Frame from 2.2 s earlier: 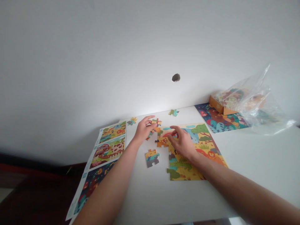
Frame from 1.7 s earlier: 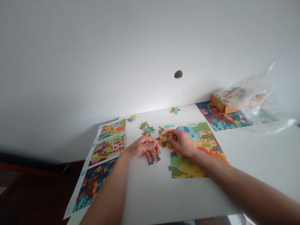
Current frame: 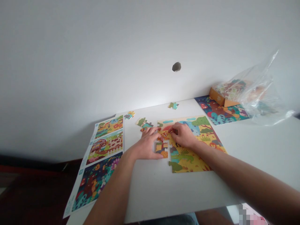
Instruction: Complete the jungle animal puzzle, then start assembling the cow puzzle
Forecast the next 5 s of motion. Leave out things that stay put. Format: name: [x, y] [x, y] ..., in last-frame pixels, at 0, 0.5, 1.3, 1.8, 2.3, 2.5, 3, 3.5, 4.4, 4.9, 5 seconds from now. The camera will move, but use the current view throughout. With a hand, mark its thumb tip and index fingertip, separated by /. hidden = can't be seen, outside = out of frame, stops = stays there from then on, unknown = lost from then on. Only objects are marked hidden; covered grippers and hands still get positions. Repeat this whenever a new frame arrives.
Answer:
orange puzzle piece with brown tree trunk: [162, 149] [163, 146] [163, 147] [154, 146] [153, 145] [153, 145] [152, 146] [150, 144] stops
left hand: [161, 157]/[161, 141] [164, 154]/[162, 140] [166, 152]/[162, 141] [157, 141]/[155, 137] [155, 144]/[152, 137] [155, 143]/[153, 138] [154, 145]/[151, 136] [150, 142]/[149, 136] [146, 134]/[146, 133] [142, 142]/[137, 142] [143, 142]/[137, 144]

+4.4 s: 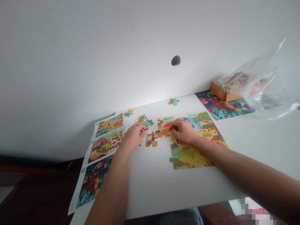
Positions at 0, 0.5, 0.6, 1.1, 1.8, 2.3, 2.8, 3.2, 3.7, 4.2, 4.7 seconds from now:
gray, blue and yellow puzzle piece: hidden [136, 145] [136, 147] [138, 146] [140, 143] [163, 133] stops
left hand: [146, 132]/[146, 131] [143, 139]/[137, 140] [143, 140]/[137, 142] [142, 144]/[136, 140] [143, 137]/[140, 136] [162, 131]/[162, 124] [162, 131]/[162, 128] [160, 131]/[161, 128] stops
right hand: [175, 130]/[170, 132] [175, 130]/[170, 132] [175, 130]/[170, 132] [175, 130]/[170, 132] [174, 130]/[170, 131] [168, 130]/[165, 129] [164, 132]/[164, 132] [164, 130]/[165, 130] stops

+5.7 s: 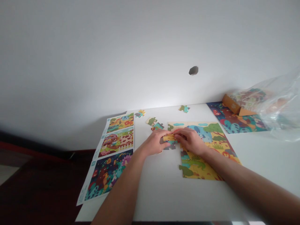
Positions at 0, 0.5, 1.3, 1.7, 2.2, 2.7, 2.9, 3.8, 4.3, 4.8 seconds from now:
gray, blue and yellow puzzle piece: [169, 142] [163, 147] [163, 144] [163, 144] [164, 151] [168, 150] [168, 150] [155, 150] stops
teal puzzle piece with red leaves: [157, 127] [157, 127] [157, 127] [157, 127] [157, 127] [157, 127] [157, 127] [158, 128] [158, 128] [170, 148]
left hand: [169, 145]/[172, 134] [162, 147]/[164, 136] [165, 147]/[163, 139] [165, 148]/[165, 134] [164, 152]/[165, 140] [169, 149]/[169, 141] [171, 157]/[172, 146] [159, 132]/[156, 126] [157, 132]/[155, 123] [174, 143]/[174, 138]
right hand: [176, 136]/[174, 137] [178, 134]/[175, 135] [179, 134]/[175, 135] [179, 134]/[175, 135] [179, 135]/[176, 136] [180, 135]/[175, 136] [180, 135]/[176, 136] [179, 135]/[176, 136] [181, 134]/[176, 134] [175, 142]/[176, 145]

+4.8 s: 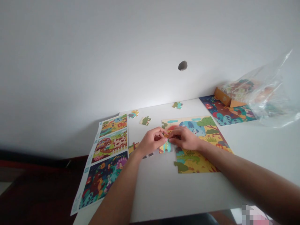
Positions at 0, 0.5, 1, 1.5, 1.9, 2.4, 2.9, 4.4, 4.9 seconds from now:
teal puzzle piece with red leaves: [165, 146] [164, 144] [169, 153] [167, 153] [168, 156] [172, 160] [171, 162] stops
left hand: [168, 140]/[168, 136] [164, 139]/[166, 133] [171, 158]/[169, 143] [167, 159]/[168, 147] [171, 166]/[171, 150] [175, 171]/[174, 154] [176, 172]/[173, 154] [173, 172]/[175, 158] [178, 187]/[181, 171]
right hand: [170, 140]/[170, 142] [172, 131]/[171, 134] [173, 130]/[172, 134] [172, 130]/[172, 134] [173, 130]/[172, 134] [173, 130]/[172, 133] [173, 131]/[171, 133] [178, 131]/[181, 137] [178, 130]/[178, 135]

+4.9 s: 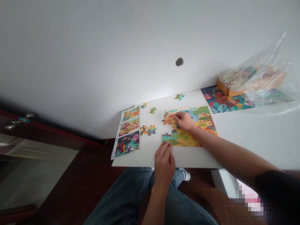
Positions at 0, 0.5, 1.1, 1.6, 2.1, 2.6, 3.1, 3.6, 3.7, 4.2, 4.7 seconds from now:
gray, blue and yellow puzzle piece: [151, 130] [151, 130] [151, 130] [151, 130] [151, 130] [158, 130] stops
left hand: [169, 154]/[172, 145] [169, 150]/[173, 142] [167, 145]/[171, 145] [168, 145]/[169, 143] [165, 142]/[167, 140] [158, 139]/[158, 132] [167, 144]/[169, 135] [164, 142]/[167, 134] [165, 142]/[167, 134] [166, 142]/[167, 134] [167, 143]/[169, 135]
right hand: [174, 117]/[175, 121] [174, 118]/[174, 122] [173, 120]/[174, 123] [173, 121]/[174, 125] [176, 124]/[178, 126] [175, 122]/[176, 125] [181, 118]/[180, 119] [189, 114]/[188, 109] stops

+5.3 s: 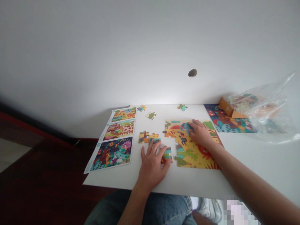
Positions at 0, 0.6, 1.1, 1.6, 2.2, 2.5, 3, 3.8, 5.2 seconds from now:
teal puzzle piece with red leaves: [166, 155] [165, 156] [165, 156] [165, 156] [163, 153] [160, 151] [161, 152] [157, 149] [157, 148]
green and turquoise puzzle piece: [182, 108] [182, 108] [182, 108] [182, 108] [184, 110] [184, 112] [185, 113] [170, 153] [169, 160]
left hand: [167, 159]/[168, 148] [165, 162]/[163, 145] [165, 162]/[167, 151] [166, 161]/[168, 153] [163, 159]/[165, 151] [160, 156]/[162, 148] [161, 157]/[163, 149] [162, 162]/[168, 151] [164, 157]/[162, 145]
right hand: [191, 129]/[188, 123] [191, 129]/[188, 123] [190, 129]/[188, 123] [187, 123]/[187, 118] [182, 116]/[183, 113] [184, 115]/[185, 110] [184, 116]/[189, 110] [178, 142]/[178, 145] [171, 156]/[167, 149]

